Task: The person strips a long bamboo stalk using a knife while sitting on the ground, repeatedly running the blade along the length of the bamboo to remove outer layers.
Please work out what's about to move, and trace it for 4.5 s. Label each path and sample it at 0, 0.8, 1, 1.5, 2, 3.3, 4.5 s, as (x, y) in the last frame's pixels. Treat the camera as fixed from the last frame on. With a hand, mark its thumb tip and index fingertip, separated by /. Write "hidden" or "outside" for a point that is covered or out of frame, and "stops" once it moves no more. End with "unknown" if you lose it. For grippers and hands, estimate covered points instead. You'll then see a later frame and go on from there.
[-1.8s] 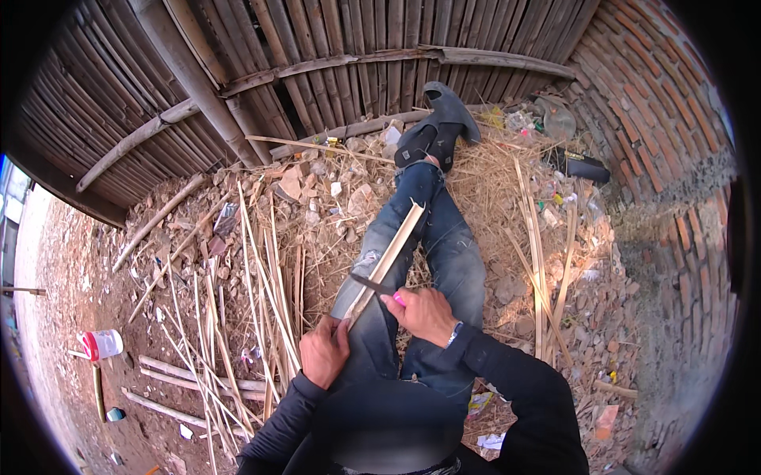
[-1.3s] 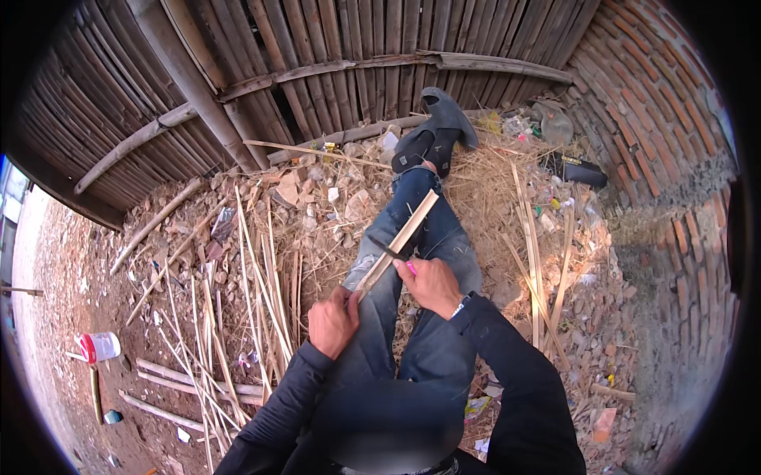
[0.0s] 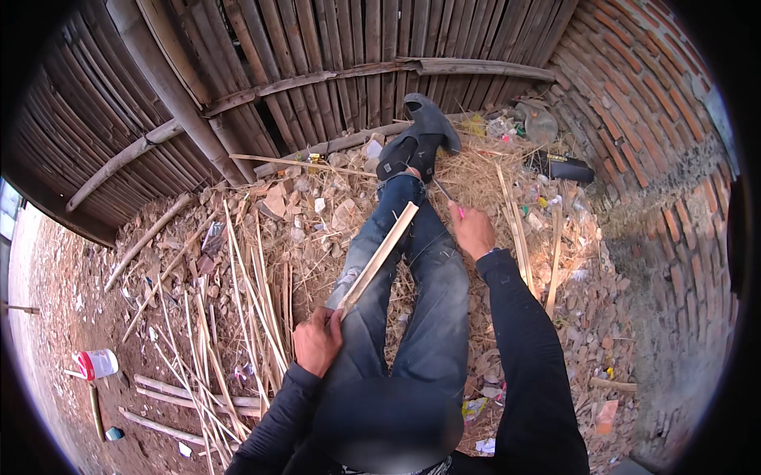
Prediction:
long split bamboo strip: (370, 270) (372, 265) (371, 268) (368, 269) (371, 261) (329, 279) (329, 298)
knife with pink handle: (454, 203) (389, 267) (408, 240) (417, 233) (376, 277) (398, 241) (344, 303)
left hand: (340, 309)/(332, 314) (344, 302)/(336, 307) (341, 305)/(334, 310) (336, 308)/(330, 314) (342, 297)/(336, 302) (307, 336)/(309, 337) (325, 351)/(314, 343)
right hand: (446, 204)/(456, 222) (387, 272)/(405, 281) (405, 254)/(422, 266) (416, 238)/(433, 250) (379, 283)/(396, 292) (394, 250)/(419, 246) (346, 308)/(359, 293)

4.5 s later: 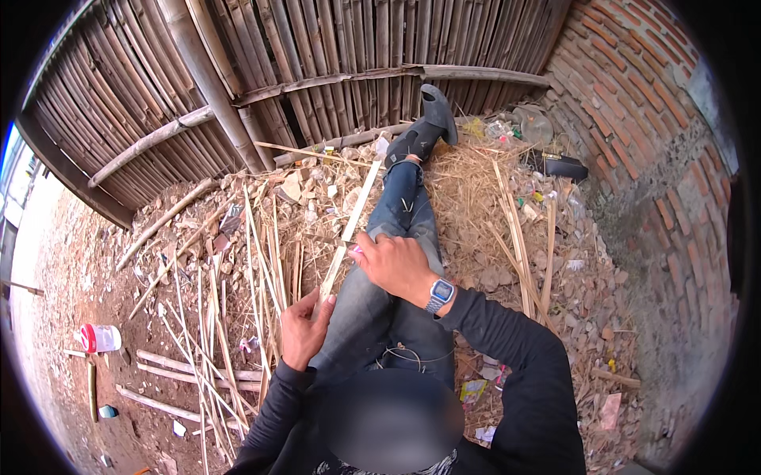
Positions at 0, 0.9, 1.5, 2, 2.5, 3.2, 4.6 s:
long split bamboo strip: (341, 252) (351, 240) (344, 233) (346, 233) (353, 247) (358, 250) (364, 265)
knife with pink handle: (354, 249) (341, 244) (379, 216) (381, 274) (426, 217) (397, 269) (399, 246)
left hand: (333, 299)/(323, 296) (340, 295)/(319, 281) (324, 276)/(325, 285) (329, 278)/(327, 280) (328, 296)/(327, 299) (333, 302)/(332, 303) (328, 315)/(324, 317)
right hand: (355, 254)/(368, 242) (349, 251)/(371, 241) (370, 226)/(396, 233) (378, 284)/(404, 294) (417, 231)/(437, 252) (400, 266)/(426, 281) (407, 238)/(431, 252)

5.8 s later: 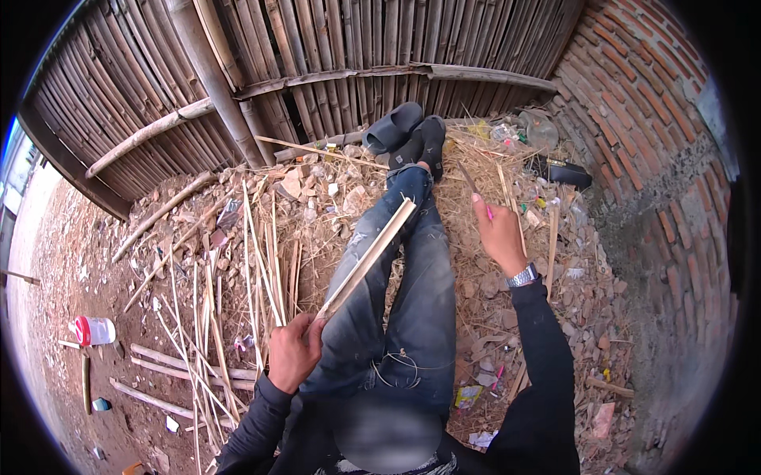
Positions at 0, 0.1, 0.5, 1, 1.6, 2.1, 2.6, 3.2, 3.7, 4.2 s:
long split bamboo strip: (359, 272) (365, 270) (374, 264) (372, 271) (369, 270) (365, 267) (363, 259) (379, 267) (391, 261) (395, 273)
knife with pink handle: (477, 191) (463, 211) (447, 210) (436, 186) (408, 209) (405, 219) (364, 255) (421, 217) (416, 229) (491, 205)
left hand: (321, 322)/(318, 323) (326, 322)/(323, 322) (336, 321)/(335, 300) (335, 325)/(334, 305) (339, 326)/(335, 310) (336, 324)/(332, 305) (336, 314)/(331, 296) (352, 322)/(355, 313) (365, 288)/(367, 288) (352, 321)/(353, 316)
right hand: (473, 198)/(483, 222) (441, 203)/(452, 225) (422, 203)/(426, 215) (440, 203)/(442, 215) (408, 226)/(409, 242) (407, 232)/(411, 255) (381, 254)/(389, 273) (392, 235)/(406, 252) (393, 244)/(398, 269) (475, 202)/(454, 214)

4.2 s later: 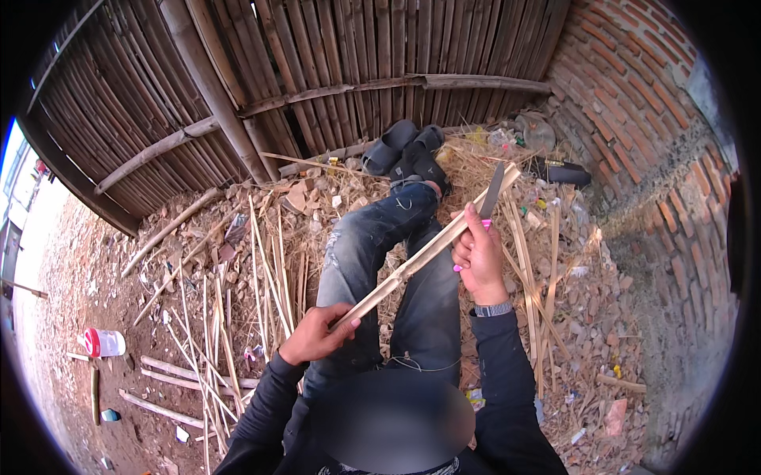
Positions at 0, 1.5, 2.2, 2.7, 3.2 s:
long split bamboo strip: (398, 275) (344, 294) (345, 299) (344, 290) (346, 287)
knife with pink handle: (487, 207) (397, 269) (391, 270) (413, 251) (394, 236)
left hand: (358, 323)/(359, 319) (328, 304)/(320, 313) (335, 304)/(325, 316) (339, 296)/(329, 311) (339, 297)/(328, 311)
right hand: (472, 205)/(453, 218) (406, 271)/(408, 288) (400, 274)/(403, 295) (395, 262)/(397, 274) (384, 247)/(389, 246)

